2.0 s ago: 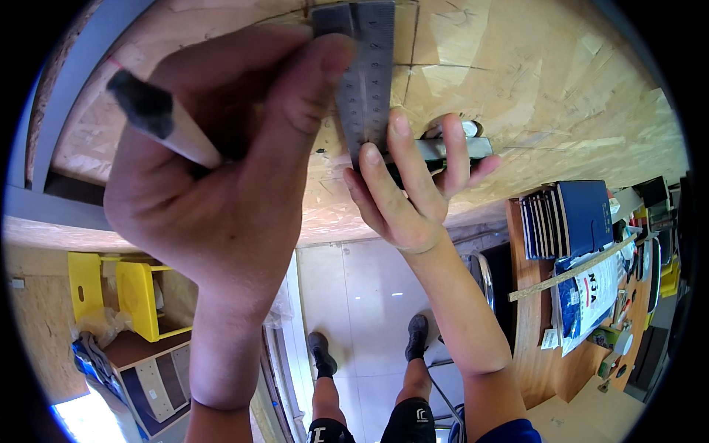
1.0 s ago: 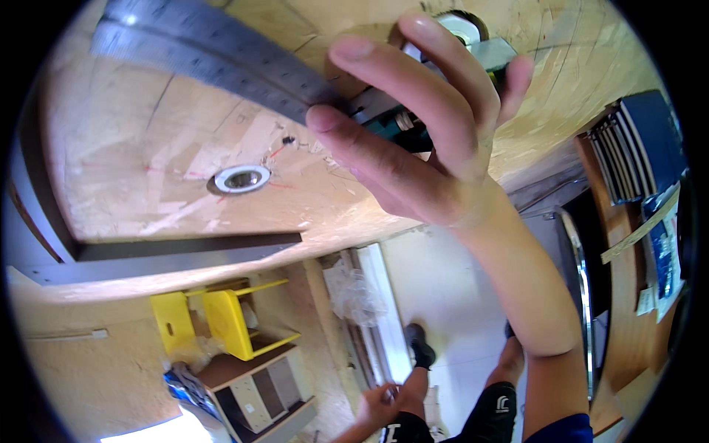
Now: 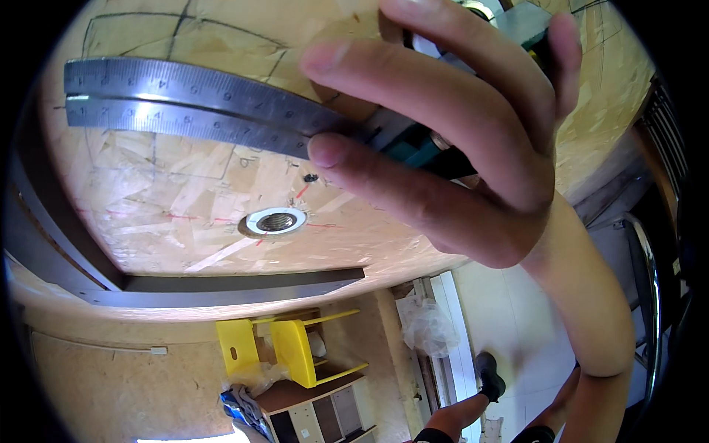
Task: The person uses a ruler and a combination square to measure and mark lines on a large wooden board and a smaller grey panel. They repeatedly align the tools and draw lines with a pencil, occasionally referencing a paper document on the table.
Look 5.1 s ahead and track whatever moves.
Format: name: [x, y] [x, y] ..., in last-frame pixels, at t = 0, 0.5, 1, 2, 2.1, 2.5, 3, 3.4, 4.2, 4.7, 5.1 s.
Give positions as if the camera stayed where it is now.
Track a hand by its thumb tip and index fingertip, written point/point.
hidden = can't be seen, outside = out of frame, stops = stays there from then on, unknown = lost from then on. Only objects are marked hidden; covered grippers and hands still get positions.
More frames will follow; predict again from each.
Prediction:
combination square with green head: [382, 142] [407, 146] [418, 150] [436, 155] [437, 157] [429, 153] [427, 144] [435, 145] [436, 154] [432, 167] [450, 164]
white pencil: hidden hidden hidden hidden hidden hidden hidden hidden [436, 389] [442, 225] [459, 208]
left hand: outside outside outside outside outside outside outside [402, 442]/[401, 442] [452, 388]/[440, 390] [470, 212]/[450, 202] [473, 187]/[451, 186]
right hand: [359, 137]/[328, 141] [380, 142]/[358, 146] [403, 163]/[375, 155] [408, 168]/[398, 162] [408, 168]/[398, 162] [408, 167]/[379, 153] [426, 169]/[389, 149] [427, 179]/[394, 145] [425, 171]/[402, 164] [438, 186]/[393, 161] [446, 180]/[437, 157]

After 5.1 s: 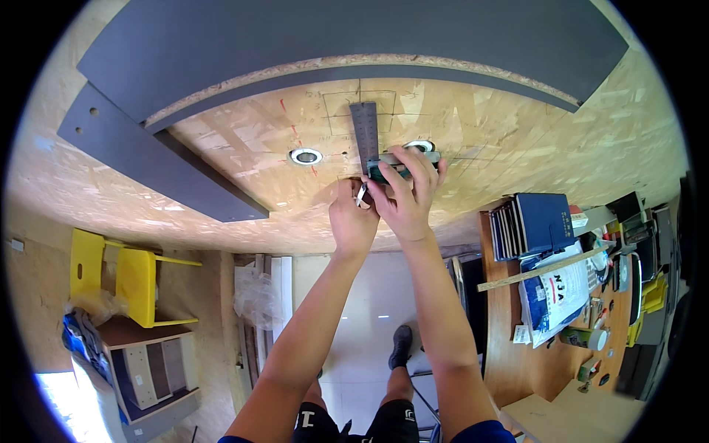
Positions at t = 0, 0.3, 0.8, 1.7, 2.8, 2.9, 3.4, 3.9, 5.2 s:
combination square with green head: [374, 172] [385, 220] [311, 369] [395, 439] [431, 433] [442, 442] [467, 441] [472, 436] hidden
white pencil: [361, 195] [363, 254] [296, 390] outside outside outside outside outside hidden
left hand: [374, 189]/[363, 182] [378, 248]/[365, 244] [299, 399]/[297, 393] outside outside/[419, 442] outside outside outside unknown
right hand: [372, 177]/[382, 166] [373, 234]/[395, 232] [287, 397]/[287, 388] outside outside outside outside outside unknown

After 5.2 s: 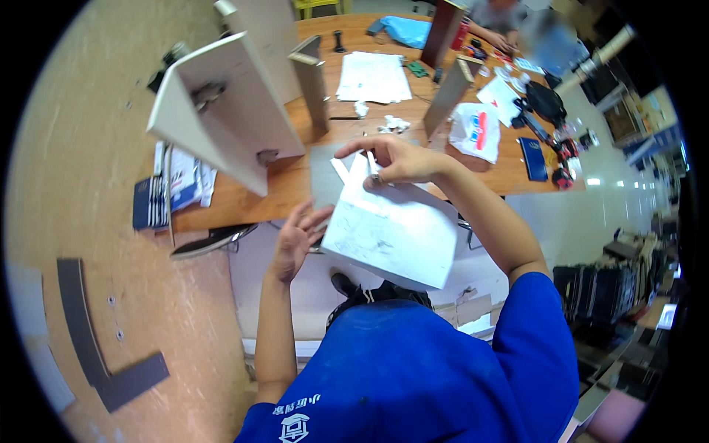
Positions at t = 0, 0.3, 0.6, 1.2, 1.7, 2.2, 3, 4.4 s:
combination square with green head: hidden [370, 191] [370, 191] [370, 191] [370, 191] [370, 191] [370, 191] [390, 160]
white pencil: [372, 166] [313, 159] [348, 182] [355, 208] [351, 193] [359, 192] [367, 204] hidden
white paper sheet with sketches: [391, 229] [308, 231] [322, 219] [332, 197] [338, 195] stops
left hand: [286, 235]/[316, 201] [294, 233]/[295, 230] [302, 226]/[302, 225] [337, 230]/[332, 211] [344, 220]/[341, 205] [343, 225]/[341, 211] [342, 218]/[335, 203] [323, 214]/[312, 201]
right hand: [368, 187]/[340, 160] [308, 161]/[296, 143] [342, 178]/[336, 179] [348, 206]/[345, 204] [347, 193]/[349, 189] [351, 191]/[351, 190] [360, 202]/[358, 201] [388, 170]/[402, 155]

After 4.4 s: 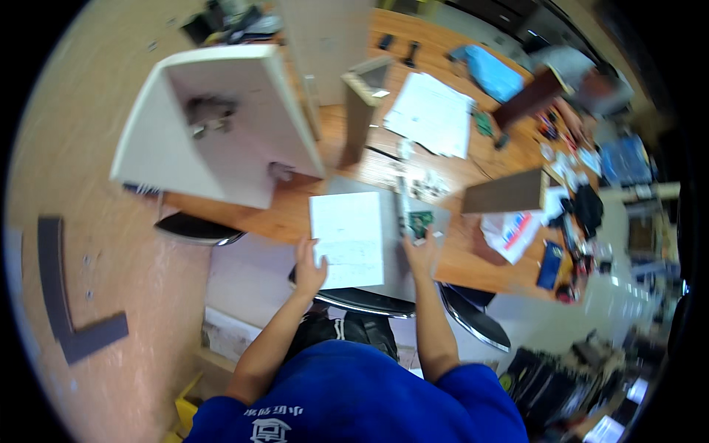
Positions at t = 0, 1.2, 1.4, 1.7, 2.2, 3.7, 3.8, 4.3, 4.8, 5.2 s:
combination square with green head: [414, 221] [121, 282] [96, 274] [94, 264] stops
white pencil: hidden [173, 286] [158, 276] [172, 271] [178, 267] [194, 263] [195, 263] stops
left hand: [322, 257]/[315, 241] [121, 284]/[120, 281] [99, 276]/[97, 275] [98, 264]/[94, 264] stops
right hand: [408, 237]/[429, 225] [169, 294]/[165, 286] [155, 284]/[151, 278] [168, 278]/[167, 274] [174, 274]/[173, 270] [190, 270]/[189, 266] [191, 270]/[190, 267] stops

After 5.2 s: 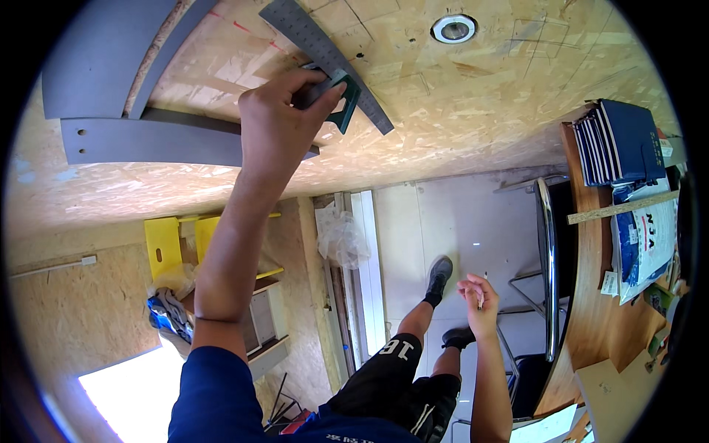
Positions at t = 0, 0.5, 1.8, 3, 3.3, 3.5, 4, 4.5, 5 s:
combination square with green head: [346, 89] [349, 86] [346, 87] [376, 102] [474, 76] [525, 44] [511, 39] [506, 32] [501, 25]
white pencil: [483, 293] hidden [484, 292] [500, 283] [547, 202] [609, 171] [579, 124] [574, 100] [572, 91]
left hand: [337, 90]/[319, 83] [338, 86]/[321, 79] [335, 87]/[320, 79] [362, 107]/[346, 97] [459, 85]/[437, 81] [507, 47]/[489, 50] [498, 47]/[482, 48] [494, 38]/[484, 44] [491, 32]/[481, 40]

